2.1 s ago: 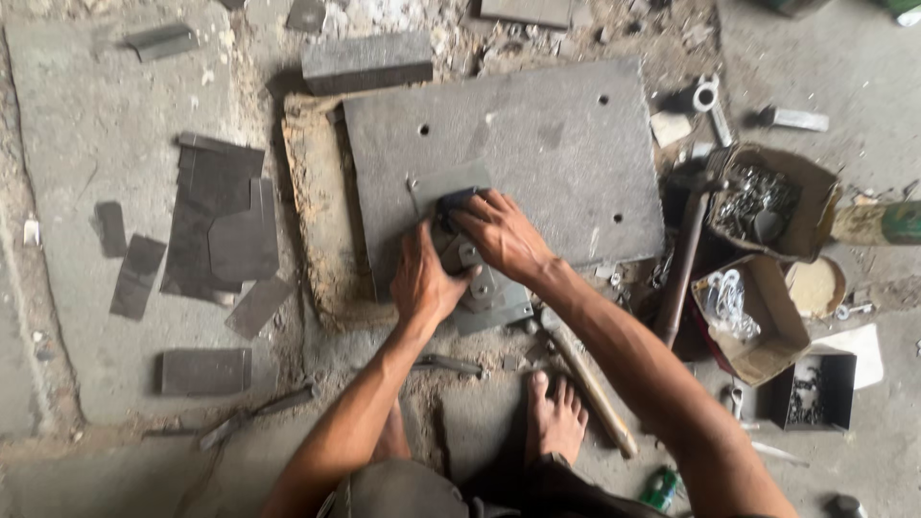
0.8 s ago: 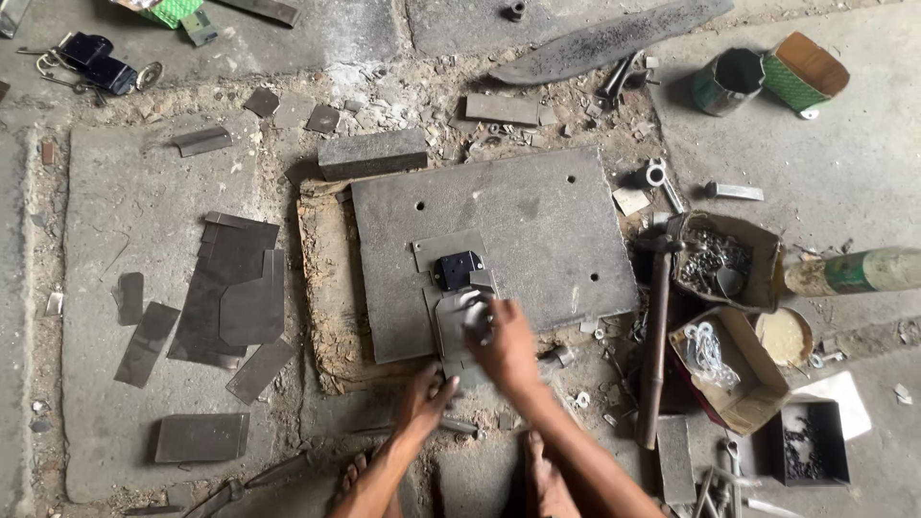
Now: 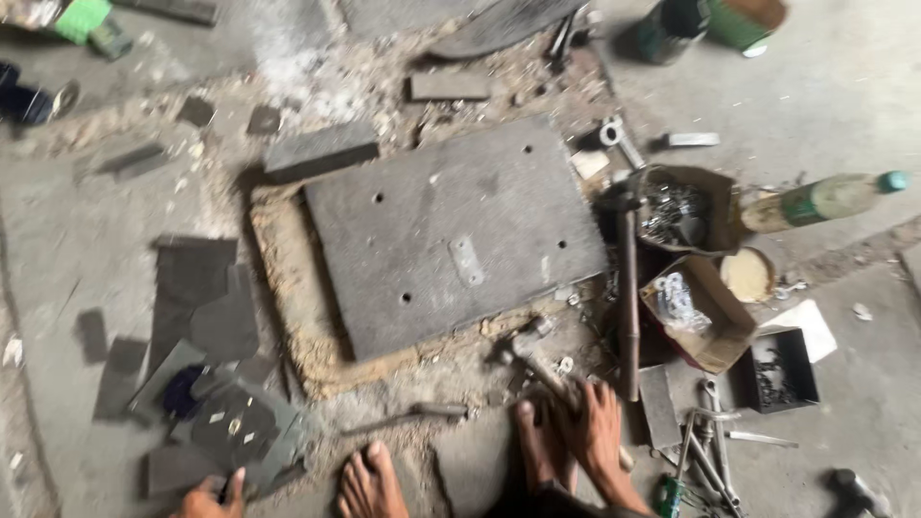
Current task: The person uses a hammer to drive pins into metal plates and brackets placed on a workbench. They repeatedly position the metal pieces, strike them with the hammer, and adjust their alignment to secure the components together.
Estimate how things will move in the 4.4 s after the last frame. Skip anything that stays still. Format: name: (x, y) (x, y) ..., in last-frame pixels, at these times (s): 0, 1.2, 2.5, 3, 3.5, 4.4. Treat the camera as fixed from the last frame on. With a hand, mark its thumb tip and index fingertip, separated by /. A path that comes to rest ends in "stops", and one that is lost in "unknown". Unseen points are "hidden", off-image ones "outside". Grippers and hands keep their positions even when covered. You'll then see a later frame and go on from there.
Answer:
grey lock plate assembly with blue part: (223, 417) hidden hidden (178, 431) stops
ball-peen hammer with light wooden handle: (554, 383) hidden (612, 444) (569, 422) (521, 436) (547, 437)
left hand: (255, 451)/(236, 456) (614, 293)/(608, 295) (465, 427)/(478, 420) (368, 512)/(366, 494) outside (206, 418)/(212, 383)

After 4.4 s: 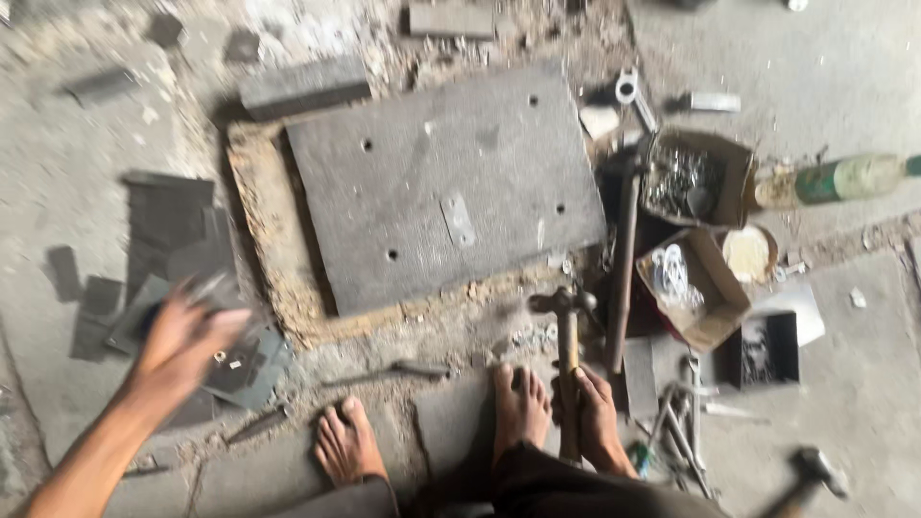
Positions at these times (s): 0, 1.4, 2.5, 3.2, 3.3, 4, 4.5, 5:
ball-peen hammer with light wooden handle: (568, 360) (597, 285) (604, 258) (590, 248) (631, 231) (574, 260) (587, 278) (776, 287)
short steel chisel: (210, 292) (458, 182) (434, 177) (438, 182) (449, 188) (428, 174) (429, 178) (449, 191)
left hand: (231, 321)/(234, 289) (467, 195)/(466, 185) (446, 186)/(442, 179) (453, 192)/(448, 176) (457, 197)/(453, 180) (449, 183)/(452, 180) (443, 190)/(441, 182) (454, 198)/(448, 184)
right hand: (572, 372)/(558, 367) (591, 339)/(588, 325) (593, 296)/(591, 287) (590, 294)/(590, 272) (619, 287)/(615, 273) (566, 311)/(568, 298) (576, 320)/(579, 312) (668, 274)/(654, 292)

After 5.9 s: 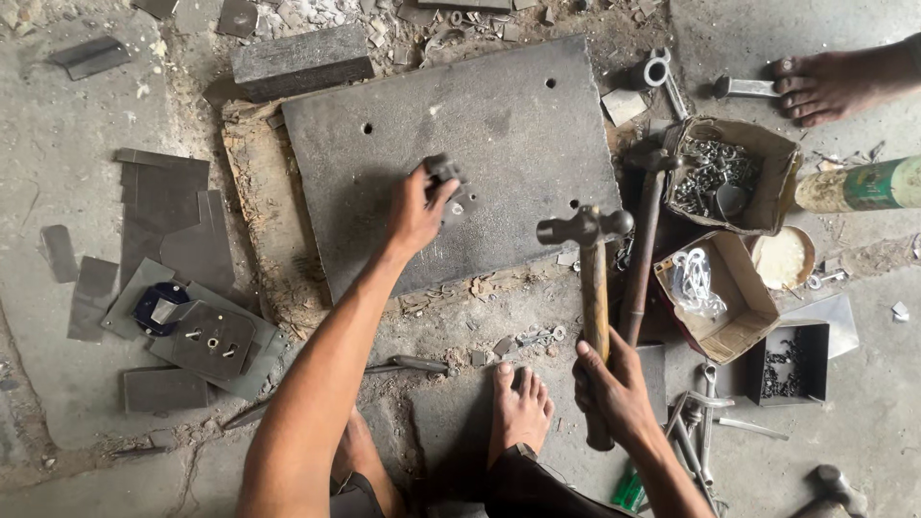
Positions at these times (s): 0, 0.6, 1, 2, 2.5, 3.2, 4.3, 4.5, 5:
ball-peen hammer with light wooden handle: (593, 299) (605, 299) (603, 290) (595, 271) (619, 280) (534, 272) (682, 257) (767, 368) (576, 264)
short steel chisel: (440, 173) (436, 174) (438, 176) (423, 169) (430, 171) (460, 208) (427, 174) (456, 193) (428, 185)
left hand: (452, 181)/(455, 176) (447, 190)/(445, 177) (450, 188)/(448, 177) (439, 179)/(441, 170) (446, 184)/(440, 175) (456, 199)/(466, 188) (443, 185)/(435, 177) (455, 199)/(451, 183) (444, 192)/(446, 182)
right hand: (578, 343)/(579, 344) (588, 346)/(590, 345) (591, 341)/(593, 335) (583, 325)/(582, 316) (604, 330)/(603, 331) (550, 317)/(559, 305) (639, 332)/(633, 329) (698, 345)/(675, 331) (568, 323)/(568, 323)

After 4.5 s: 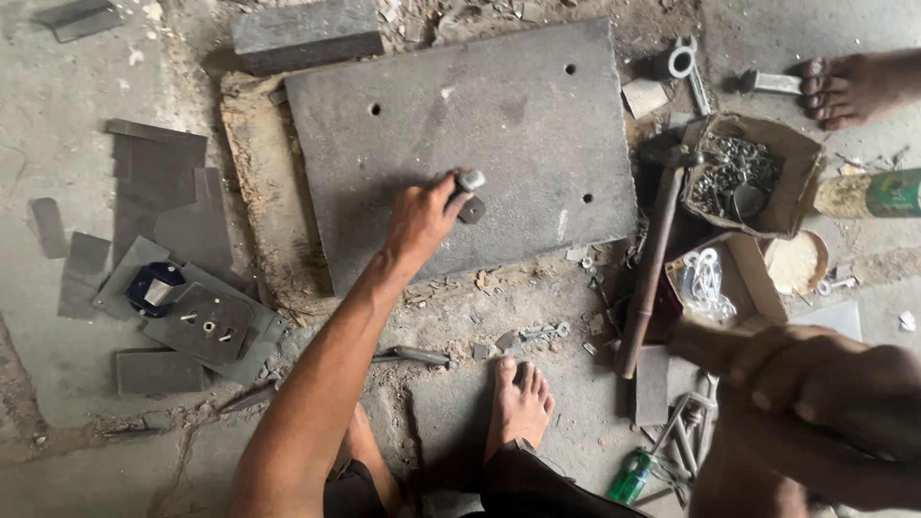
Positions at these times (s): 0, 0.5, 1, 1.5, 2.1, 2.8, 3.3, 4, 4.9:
ball-peen hammer with light wooden handle: (792, 381) (589, 263) (625, 277) (791, 327) (590, 252) (620, 262) (789, 353) (589, 284) (800, 322)
short steel chisel: (465, 184) (437, 176) (430, 161) (442, 176) (427, 170) (424, 155) (457, 182) (406, 160) (450, 175)
left hand: (464, 191)/(460, 173) (453, 183)/(455, 173) (443, 179)/(441, 165) (450, 183)/(445, 165) (441, 182)/(446, 175) (438, 170)/(434, 159) (457, 190)/(460, 171) (418, 168)/(410, 163) (449, 183)/(442, 170)
right hand: (719, 355)/(694, 338) (578, 323)/(578, 323) (604, 331)/(604, 337) (708, 328)/(668, 332) (578, 310)/(577, 309) (602, 314)/(602, 325) (644, 304)/(637, 307) (578, 329)/(579, 343) (666, 312)/(648, 306)

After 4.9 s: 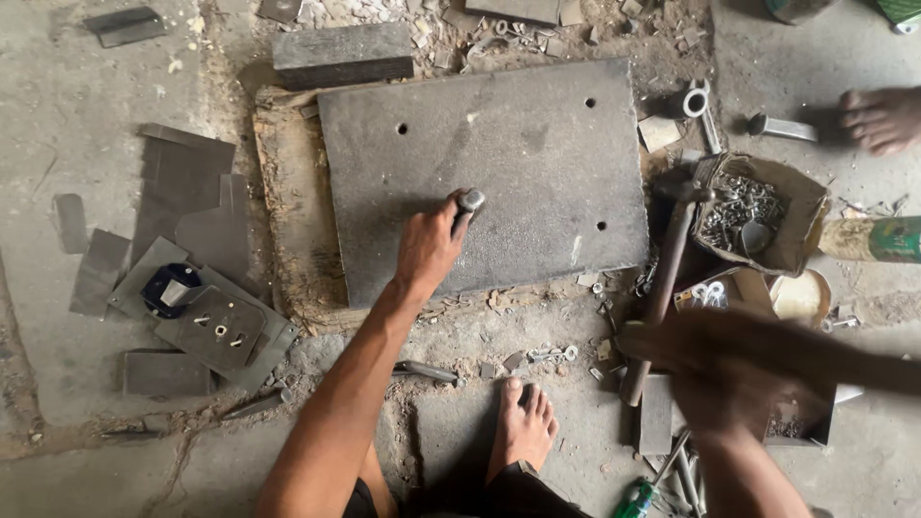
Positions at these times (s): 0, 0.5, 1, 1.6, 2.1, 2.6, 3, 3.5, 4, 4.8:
ball-peen hammer with light wooden handle: (799, 357) (584, 281) (609, 289) (613, 240) (561, 371) (569, 354) stops
small flat metal bracket with holes: (465, 222) (465, 222) (465, 222) (465, 222) (465, 222) (503, 210) (501, 196) (371, 172) (505, 202) (503, 198)
short steel chisel: (466, 207) (439, 192) (439, 188) (457, 203) (473, 298) (493, 324) stops
short hollow steel sleeve: (694, 102) (694, 102) (694, 102) (694, 102) (694, 102) (694, 102) (707, 92) (683, 113) (607, 247) (541, 234)
left hand: (462, 214)/(456, 202) (457, 199)/(459, 201) (449, 201)/(447, 186) (455, 211)/(454, 198) (475, 307)/(467, 295) (457, 232)/(461, 187) (463, 224)/(460, 186) (370, 205)/(353, 192) (488, 218)/(476, 187) (455, 366)/(456, 348)
right hand: (673, 343)/(655, 337) (577, 335)/(576, 338) (598, 343)/(597, 353) (568, 300)/(563, 296) (562, 407)/(570, 414) (639, 349)/(575, 289) (689, 112)/(712, 83) (664, 113)/(666, 96) (570, 250)/(571, 241) (590, 349)/(596, 333)

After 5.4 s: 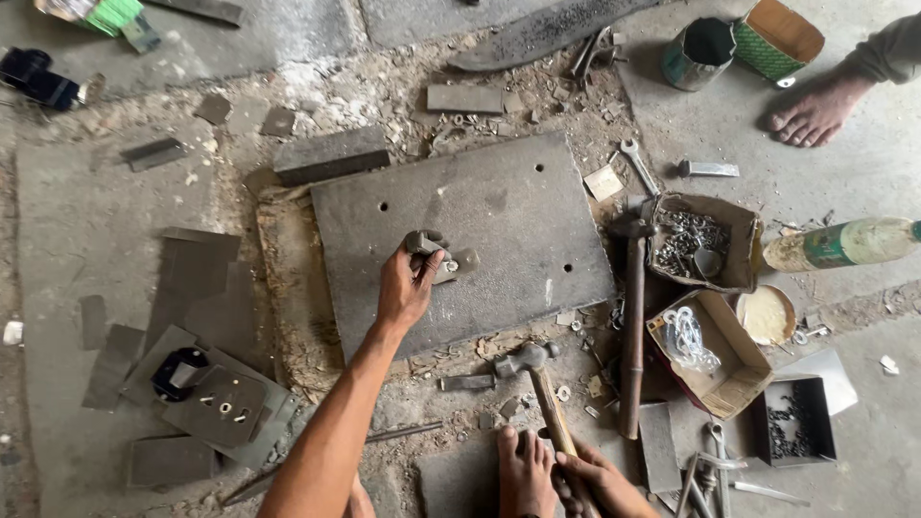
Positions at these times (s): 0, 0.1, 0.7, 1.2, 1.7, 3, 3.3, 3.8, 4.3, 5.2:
ball-peen hammer with light wooden handle: (554, 417) (554, 415) (610, 299) (508, 292) (521, 310) hidden hidden (624, 460) stops
small flat metal bracket with holes: (452, 266) (452, 266) (452, 266) (452, 266) (452, 266) (446, 306) (471, 315) (487, 325) (493, 335) (467, 280)
tapered steel punch: (422, 248) (424, 246) (448, 260) (444, 260) (410, 255) (454, 386) (454, 386) hidden hidden hidden
left hand: (440, 254)/(437, 244) (443, 254)/(442, 242) (444, 266)/(449, 249) (443, 266)/(447, 259) (419, 253)/(416, 234) (436, 311)/(439, 301) (460, 307)/(471, 306) (477, 315)/(486, 314) (473, 307)/(479, 315) (467, 286)/(459, 274)
right hand: (560, 457)/(556, 431) (559, 457)/(553, 429) (597, 348)/(593, 348) (540, 333)/(543, 319) (533, 359)/(544, 331) (464, 320)/(463, 299) (484, 330)/(483, 315) (507, 324)/(504, 314) (504, 331)/(501, 312) (693, 250)/(672, 221)

